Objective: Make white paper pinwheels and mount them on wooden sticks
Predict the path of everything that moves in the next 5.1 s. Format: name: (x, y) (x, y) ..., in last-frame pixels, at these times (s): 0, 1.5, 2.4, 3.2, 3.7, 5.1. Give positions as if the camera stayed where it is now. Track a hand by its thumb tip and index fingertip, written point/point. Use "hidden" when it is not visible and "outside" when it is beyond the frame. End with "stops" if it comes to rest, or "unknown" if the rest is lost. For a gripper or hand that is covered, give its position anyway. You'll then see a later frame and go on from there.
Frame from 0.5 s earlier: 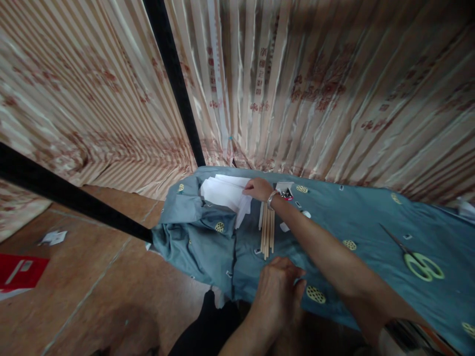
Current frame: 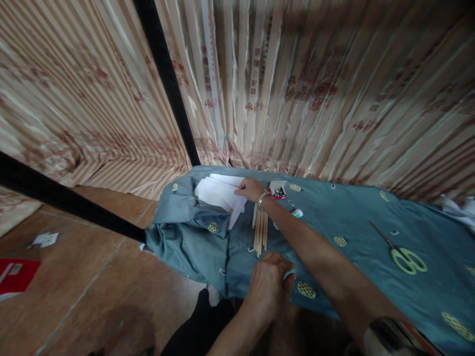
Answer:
white square paper sheet: (220, 194) (226, 192) (368, 231) (351, 256) (351, 258) (358, 266)
left hand: (292, 278)/(298, 271) (301, 276)/(307, 272) (321, 252)/(319, 235) (331, 265)/(339, 269) (322, 265)/(336, 264) (343, 273)/(339, 252)
right hand: (236, 191)/(238, 191) (252, 183)/(250, 187) (439, 259)/(428, 258) (406, 263)/(395, 266) (421, 275)/(398, 268) (407, 286)/(384, 266)

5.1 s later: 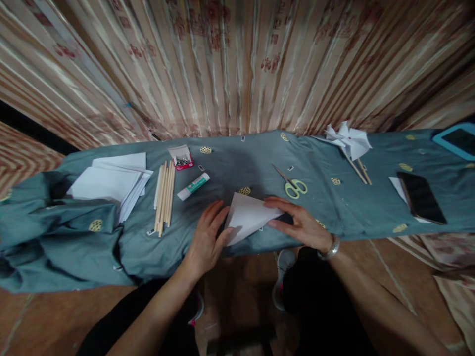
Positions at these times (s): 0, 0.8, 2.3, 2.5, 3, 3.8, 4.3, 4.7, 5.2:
white square paper sheet: (246, 215) (254, 226) (254, 226) (258, 226) (247, 212) (243, 210) (243, 211) (242, 210) (247, 211)
left hand: (228, 228)/(230, 209) (192, 242)/(188, 216) (221, 250)/(221, 218) (236, 248)/(244, 231) (234, 240)/(239, 219) (242, 251)/(248, 229) (242, 254)/(246, 230) (241, 252)/(246, 229) (225, 256)/(235, 236)
right hand: (271, 219)/(264, 207) (290, 218)/(284, 203) (320, 195)/(318, 180) (297, 232)/(281, 210) (266, 212)/(262, 213) (255, 200)/(254, 203) (254, 202)/(253, 201) (247, 222)/(250, 200) (272, 212)/(274, 193)

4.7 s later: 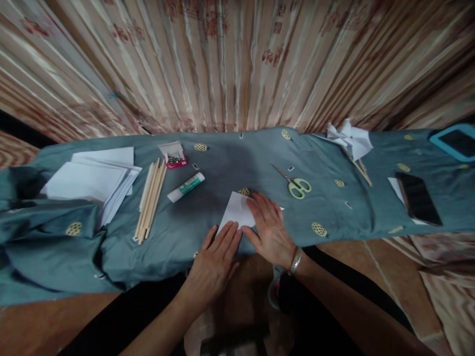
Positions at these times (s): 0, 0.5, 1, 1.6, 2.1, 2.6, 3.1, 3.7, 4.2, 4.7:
white square paper sheet: (239, 211) (244, 212) (243, 214) (242, 215) (239, 217) (235, 217) (235, 219) (236, 216) (237, 214) (248, 222)
left hand: (238, 256)/(243, 232) (221, 261)/(231, 240) (202, 269)/(216, 249) (210, 264)/(219, 246) (220, 253)/(223, 231) (215, 252)/(218, 233) (209, 250)/(212, 232) (223, 242)/(221, 219) (215, 230)/(209, 205) (229, 228)/(216, 198)
right hand: (244, 225)/(248, 201) (271, 214)/(273, 194) (278, 210)/(276, 194) (264, 214)/(263, 193) (248, 218)/(251, 199) (244, 217)/(246, 196) (245, 218)/(245, 198) (246, 213)/(244, 199) (260, 213)/(254, 213) (261, 218)/(256, 218)

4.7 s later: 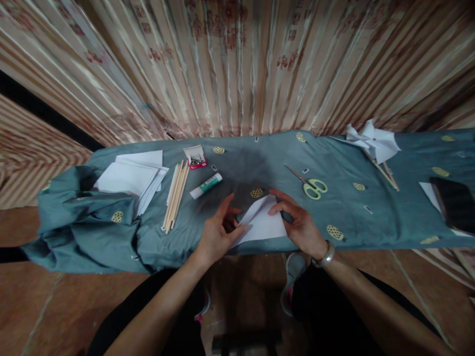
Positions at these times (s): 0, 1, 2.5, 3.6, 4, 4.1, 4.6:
white square paper sheet: (262, 221) (262, 220) (258, 211) stops
left hand: (244, 224)/(232, 196) (233, 231)/(254, 223) (266, 247)/(272, 223) unknown
right hand: (275, 217)/(270, 216) (275, 240)/(262, 234) (280, 214)/(282, 220) (279, 213)/(282, 219) (279, 213)/(283, 219) (279, 213)/(283, 219) (273, 221)/(280, 214)

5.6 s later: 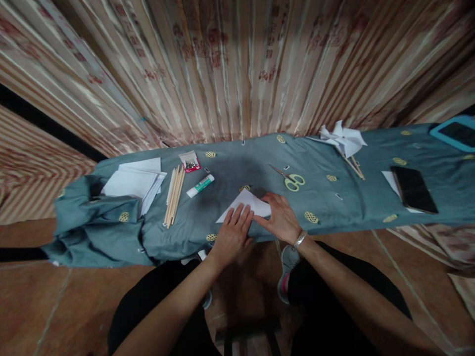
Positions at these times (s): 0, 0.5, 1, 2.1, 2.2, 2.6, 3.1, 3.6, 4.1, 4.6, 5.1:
white square paper sheet: (246, 205) (245, 205) (247, 209) (242, 182) (240, 187) (237, 193) (227, 187) (212, 179) (214, 179) (239, 192) (232, 186)
green-handled scissors: (289, 178) (289, 178) (289, 178) (289, 178) (289, 178) (289, 178) (287, 177) (254, 195) (265, 189) (268, 190) (264, 194)
left hand: (251, 238)/(253, 213) (233, 243)/(239, 220) (212, 248)/(218, 227) (212, 177)/(218, 177) (218, 179)/(219, 180) (224, 186)/(218, 185) (213, 185)/(209, 184) (197, 184)/(192, 180) (199, 185)/(195, 182) (223, 192)/(219, 190) (217, 190)/(215, 190)
right hand: (255, 214)/(259, 202) (255, 215)/(261, 202) (283, 212)/(278, 205) (258, 193)/(251, 193) (256, 196)/(249, 196) (260, 202)/(246, 201) (291, 184)/(292, 179) (258, 202)/(256, 198) (267, 200)/(273, 188) (243, 198)/(241, 196) (264, 186)/(261, 194)

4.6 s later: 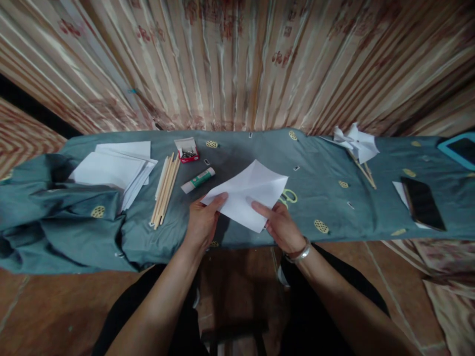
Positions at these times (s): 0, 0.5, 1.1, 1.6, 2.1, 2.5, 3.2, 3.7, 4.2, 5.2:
white square paper sheet: (248, 194) (241, 185) (222, 174) (191, 158) (222, 169) stops
green-handled scissors: (285, 195) (278, 198) (276, 196) (258, 223) (254, 227) stops
left hand: (230, 193)/(224, 189) (223, 189)/(218, 188) (204, 179)/(198, 173) (178, 173)/(173, 168) (206, 177)/(201, 171) stops
right hand: (253, 201)/(249, 198) (278, 189)/(270, 196) (279, 204)/(279, 197) (265, 234)/(244, 226) (254, 244)/(239, 231) (253, 242)/(240, 232) (253, 243)/(239, 231) (251, 242)/(239, 232) (249, 244)/(239, 232) (244, 244)/(239, 232)

